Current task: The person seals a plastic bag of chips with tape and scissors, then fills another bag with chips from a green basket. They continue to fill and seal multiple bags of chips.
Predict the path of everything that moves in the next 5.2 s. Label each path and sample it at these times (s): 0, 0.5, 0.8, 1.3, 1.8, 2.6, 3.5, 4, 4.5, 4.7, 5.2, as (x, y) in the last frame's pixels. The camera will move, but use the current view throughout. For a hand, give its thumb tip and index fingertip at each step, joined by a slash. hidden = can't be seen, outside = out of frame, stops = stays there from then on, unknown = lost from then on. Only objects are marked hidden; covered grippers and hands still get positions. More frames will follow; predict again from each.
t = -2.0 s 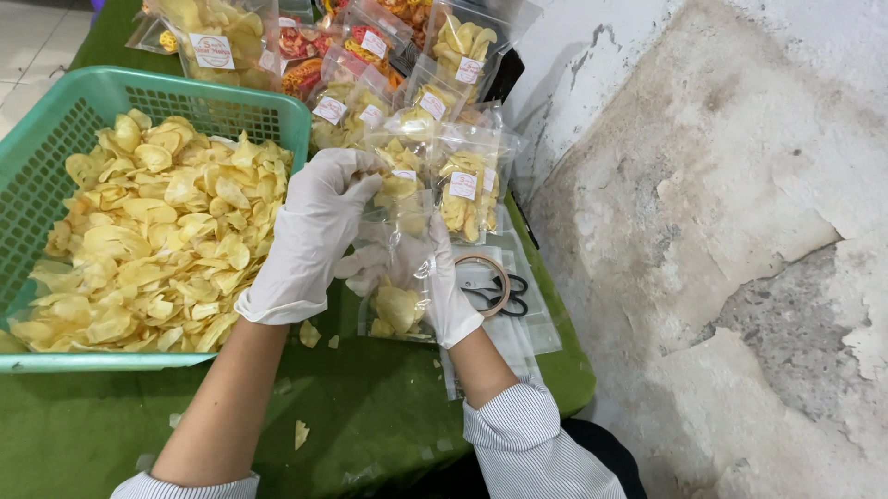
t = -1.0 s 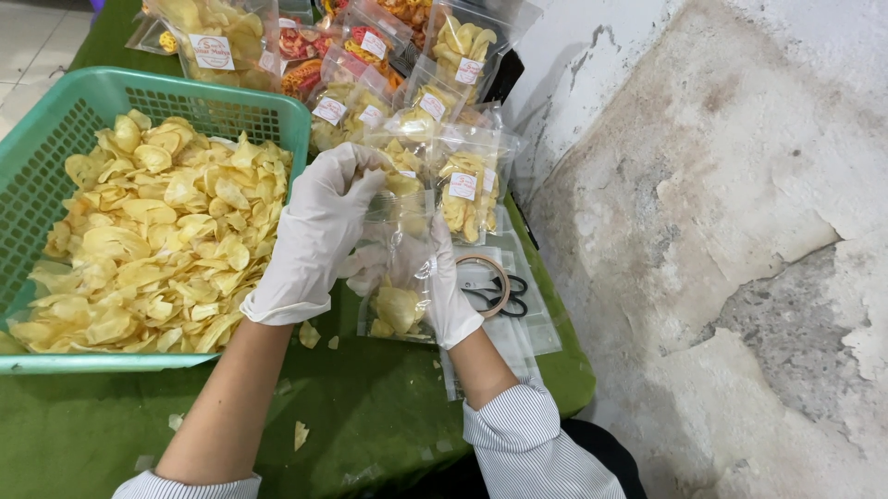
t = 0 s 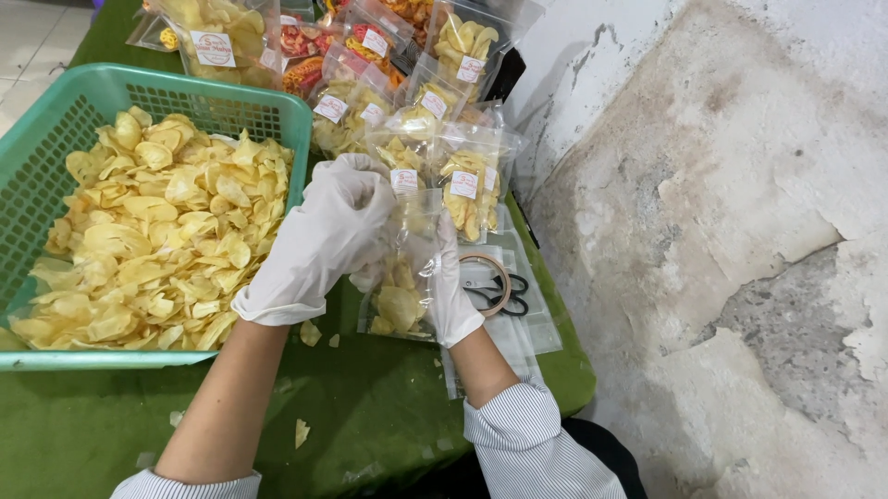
clear zip bag partly filled with chips: (401, 268) (391, 249) (391, 250) (378, 249) (381, 242) (381, 247) (397, 273) stops
left hand: (385, 196)/(392, 204) (401, 177)/(394, 172) (393, 174)/(380, 161) (382, 168)/(367, 162) (386, 172)/(369, 178) (379, 170)/(360, 182) (412, 193)/(403, 198) (268, 208)/(268, 218) (149, 280)/(116, 287) (158, 278)/(129, 267) (148, 273)/(141, 270)
right hand: (439, 212)/(405, 201) (406, 216)/(377, 195) (371, 255)/(369, 226) (322, 289)/(332, 250) (343, 275)/(346, 254) (339, 278)/(340, 256) (464, 210)/(387, 200) (451, 200)/(362, 201) (463, 211)/(350, 211) (464, 213)/(347, 214) (457, 214)/(369, 212)

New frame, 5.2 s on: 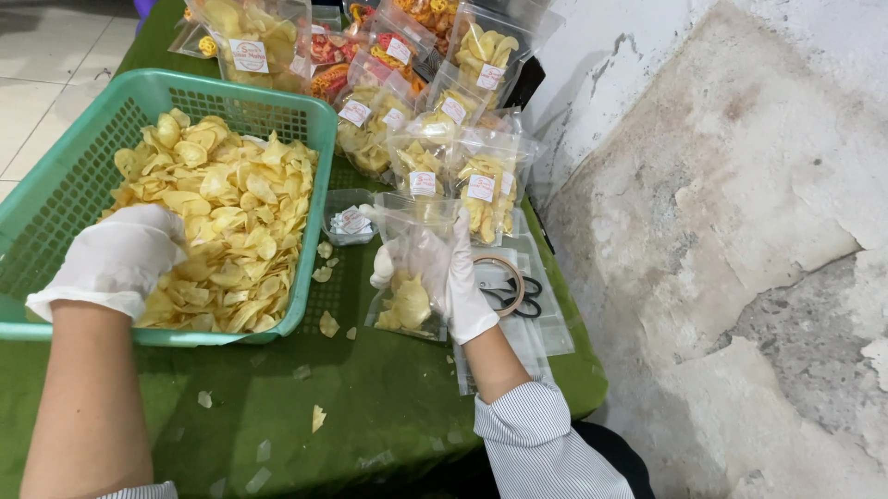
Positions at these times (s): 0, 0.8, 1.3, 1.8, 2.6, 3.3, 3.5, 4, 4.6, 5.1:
pinch of yellow potato chips: hidden (290, 192) (400, 205) hidden hidden hidden hidden hidden hidden hidden
left hand: (182, 263)/(176, 260) (281, 196)/(286, 205) (392, 195)/(398, 189) (409, 227)/(403, 179) (248, 244)/(255, 242) (259, 243)/(260, 240) (273, 249)/(270, 249) (284, 251)/(273, 243) (252, 240)/(250, 253) (265, 234)/(250, 236)
right hand: (470, 214)/(387, 211) (466, 216)/(396, 219) (452, 208)/(393, 202) (445, 201)/(402, 196) (465, 215)/(376, 219) (473, 219)/(380, 217) (462, 218)/(368, 216) (469, 217)/(392, 208) (470, 217)/(388, 217) (467, 216)/(376, 218)

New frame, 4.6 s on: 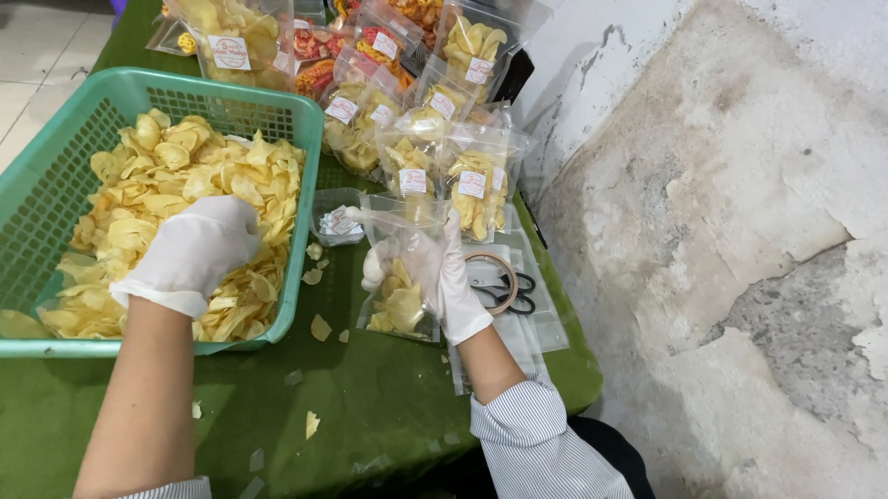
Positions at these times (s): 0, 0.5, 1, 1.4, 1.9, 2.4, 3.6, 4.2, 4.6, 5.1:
pinch of yellow potato chips: hidden (251, 235) (246, 225) (343, 178) (378, 168) (407, 197) hidden hidden hidden hidden
left hand: (238, 244)/(237, 257) (251, 238)/(235, 240) (248, 222)/(247, 232) (349, 153)/(350, 149) (383, 153)/(382, 142) (406, 171)/(400, 164) (379, 178)/(386, 193) (260, 247)/(254, 254) (264, 253)/(252, 250) (271, 254)/(259, 250)
right hand: (461, 215)/(378, 217) (458, 214)/(366, 219) (459, 215)/(371, 221) (453, 208)/(374, 219) (446, 205)/(392, 200) (447, 210)/(403, 199) (435, 211)/(378, 211) (456, 215)/(365, 223) (458, 214)/(369, 219) (457, 213)/(374, 213)

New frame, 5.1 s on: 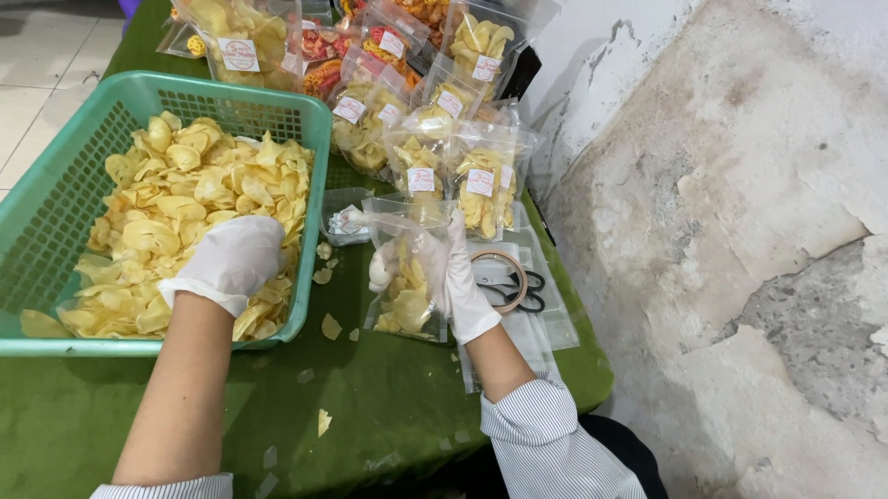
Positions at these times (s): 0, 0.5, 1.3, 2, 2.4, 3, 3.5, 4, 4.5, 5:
pinch of yellow potato chips: hidden (281, 208) (396, 195) hidden hidden hidden hidden hidden hidden hidden
left hand: (280, 255)/(269, 251) (277, 218)/(275, 231) (378, 197)/(406, 181) (221, 233)/(221, 237) (219, 274)/(201, 267) (229, 286)/(223, 266) (216, 240)/(215, 240) (252, 233)/(256, 228) (198, 263)/(132, 284) (228, 274)/(185, 265)
right hand: (466, 212)/(382, 214) (466, 213)/(373, 212) (439, 210)/(390, 208) (463, 215)/(365, 220) (461, 214)/(372, 223) (463, 215)/(370, 221) (463, 215)/(367, 222) (464, 212)/(360, 220) (464, 214)/(373, 222) (462, 215)/(373, 224)

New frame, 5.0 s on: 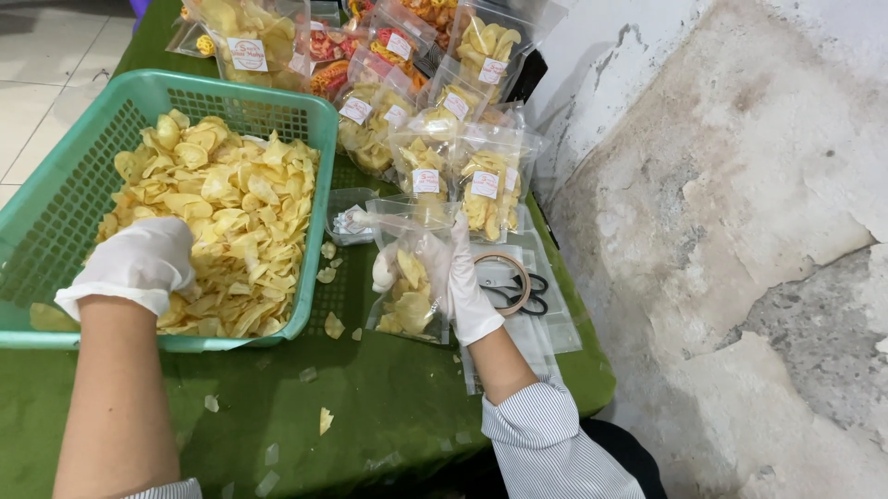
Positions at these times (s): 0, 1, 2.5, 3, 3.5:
clear zip bag partly filled with chips: (412, 273) (412, 272) (410, 274) (406, 265) (397, 263)
pinch of yellow potato chips: hidden (297, 178) (421, 210) hidden hidden
left hand: (233, 271)/(191, 262) (311, 188)/(296, 182) (406, 195)/(429, 190) (398, 192)/(403, 190) (392, 191)/(392, 194)
right hand: (467, 216)/(378, 224) (470, 213)/(363, 218) (454, 219)/(406, 216) (447, 226)/(411, 207) (393, 250)/(390, 226)

